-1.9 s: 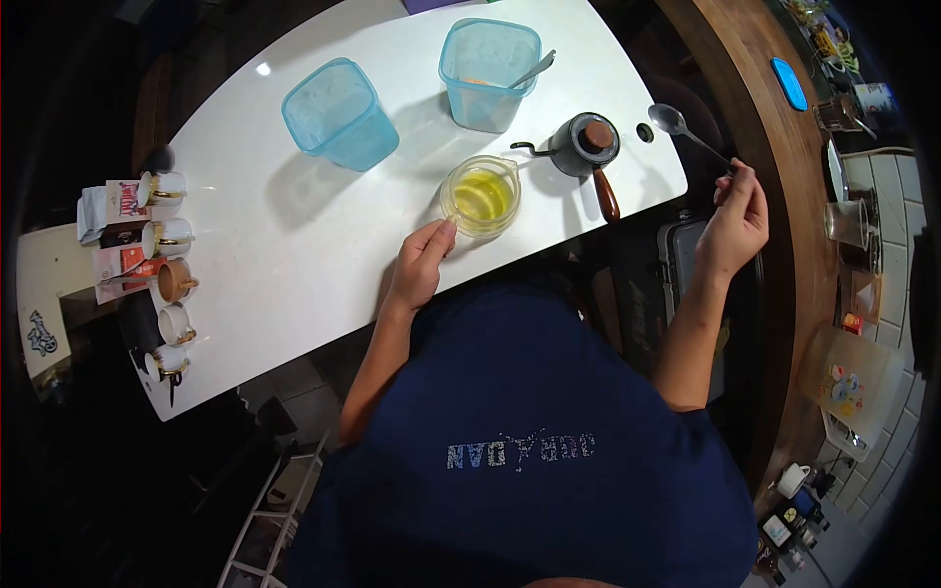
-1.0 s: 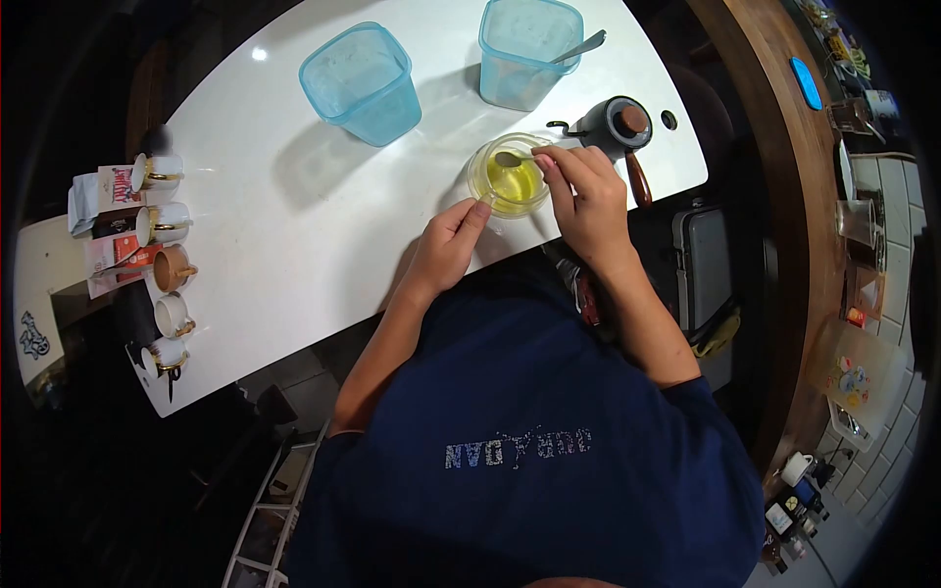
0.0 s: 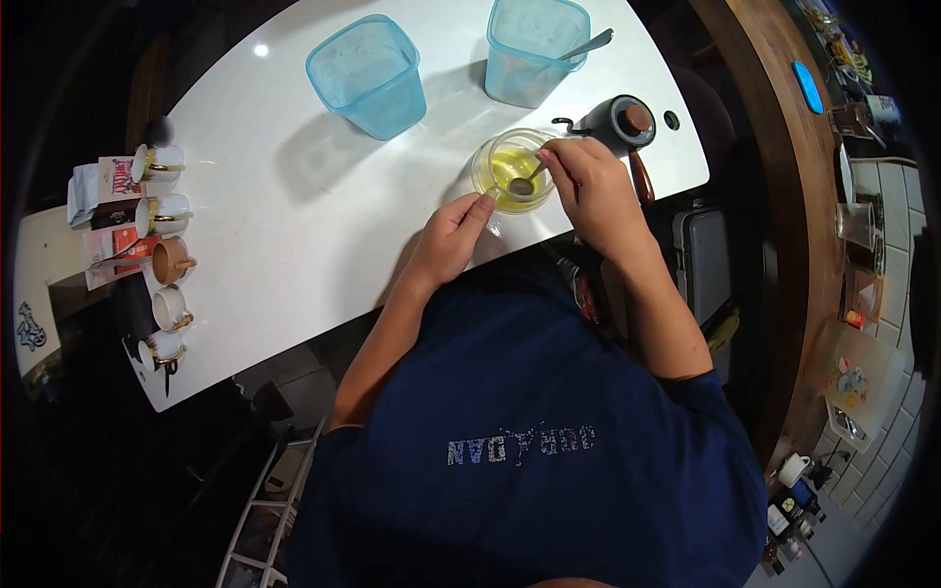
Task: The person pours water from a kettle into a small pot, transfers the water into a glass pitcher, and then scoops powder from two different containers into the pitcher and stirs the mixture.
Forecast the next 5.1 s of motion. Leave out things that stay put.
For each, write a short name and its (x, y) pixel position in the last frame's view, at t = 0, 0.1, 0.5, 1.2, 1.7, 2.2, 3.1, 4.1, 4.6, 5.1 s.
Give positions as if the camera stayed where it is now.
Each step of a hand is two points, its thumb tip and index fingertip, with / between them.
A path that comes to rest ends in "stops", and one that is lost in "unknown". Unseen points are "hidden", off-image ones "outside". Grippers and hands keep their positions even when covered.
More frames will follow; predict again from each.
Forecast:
small metal spoon: (534, 173) (540, 165) (517, 154) (516, 164) (525, 153) (507, 166) stops
long metal spoon: (570, 54) (570, 54) (570, 54) (570, 54) (570, 54) (570, 54) (570, 54) outside (426, 50) (426, 75)
translucent blue container with green powder: (368, 79) (368, 79) (368, 79) (368, 79) (368, 79) (368, 79) (368, 79) (368, 79) (370, 77) (360, 100)
left hand: (486, 194)/(489, 222) (488, 196)/(495, 217) (487, 194)/(492, 218) (486, 193)/(488, 222) (476, 195)/(477, 217) (445, 192)/(454, 193) (424, 173)/(423, 172) (314, 212)/(325, 203) (380, 119)/(313, 68) (352, 145)/(325, 61)
right hand: (543, 155)/(547, 150) (542, 153)/(550, 146) (537, 146)/(539, 142) (535, 150)/(537, 146) (530, 126)/(534, 119) (507, 129)/(502, 118) (644, 148)/(642, 136) outside (474, 14)/(461, 14) (479, 77)/(473, 59)

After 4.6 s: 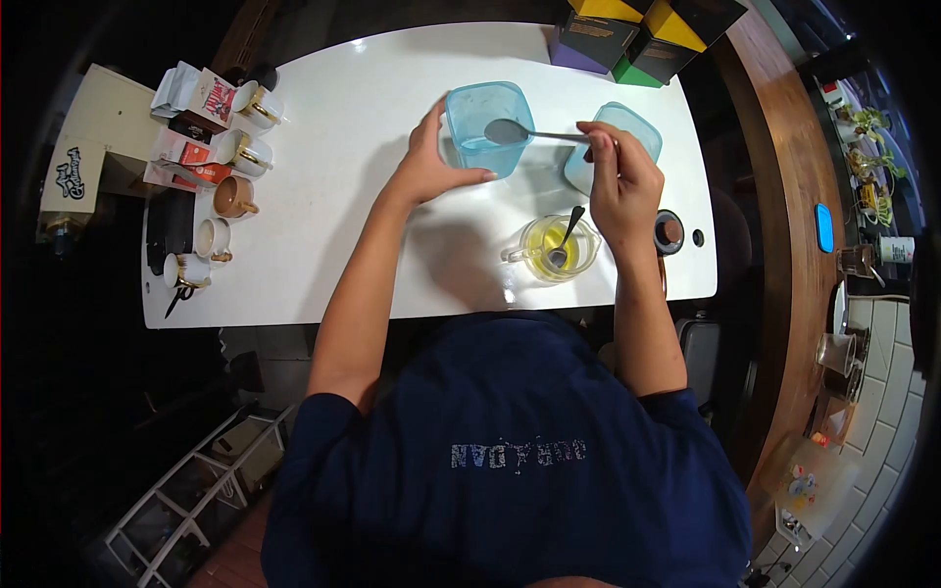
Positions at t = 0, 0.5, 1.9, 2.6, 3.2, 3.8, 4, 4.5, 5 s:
long metal spoon: (548, 135) (545, 155) (515, 196) (576, 191) (637, 264) (551, 216) (539, 215) (546, 204) (622, 213)
translucent blue container with green powder: (488, 129) (482, 147) (501, 191) (500, 183) (509, 171) (526, 211) (529, 213) (527, 205) (504, 168)
left hand: (484, 166)/(444, 99) (458, 179)/(469, 105) (483, 221)/(491, 148) (489, 221)/(477, 140) (508, 211)/(476, 130) (507, 241)/(513, 159) (508, 243)/(521, 167) (504, 233)/(515, 158) (501, 206)/(477, 129)
right hand: (597, 130)/(587, 124) (586, 177)/(586, 163) (527, 204)/(532, 194) (653, 190)/(632, 186) (707, 333)/(696, 307) (573, 239)/(583, 225) (554, 233)/(562, 219) (590, 199)/(587, 195) (711, 259)/(694, 243)

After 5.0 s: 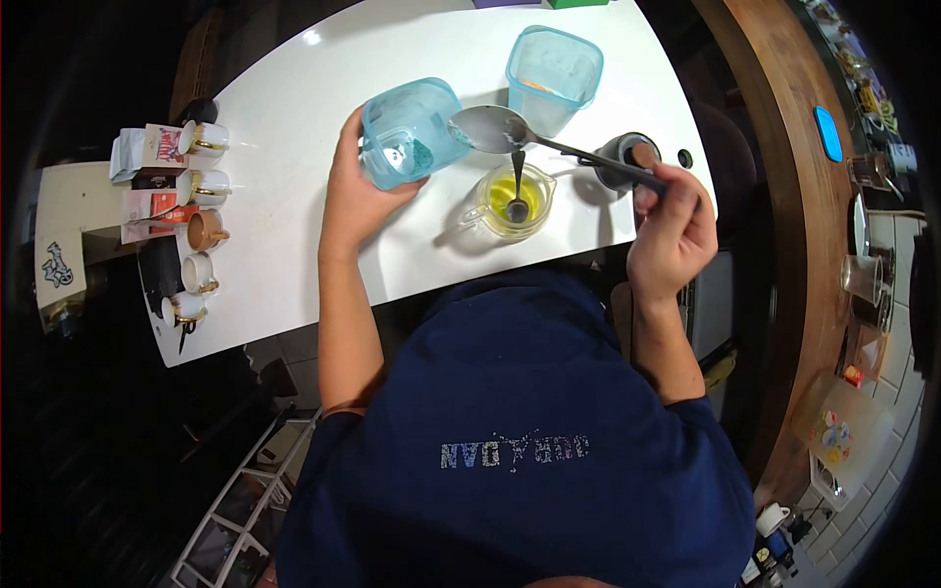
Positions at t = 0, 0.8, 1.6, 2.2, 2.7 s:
long metal spoon: (559, 147) (496, 175) (478, 162) (575, 222) (524, 148)
translucent blue container with green powder: (413, 134) (447, 164) (446, 169) (410, 124) (432, 145)
left hand: (426, 173)/(376, 102) (443, 202)/(410, 115) (436, 206)/(416, 124) (427, 163)/(367, 99) (442, 185)/(395, 107)
right hand: (679, 182)/(654, 165) (534, 192)/(543, 175) (531, 144)/(521, 143) (635, 298)/(635, 261) (599, 166)/(589, 158)

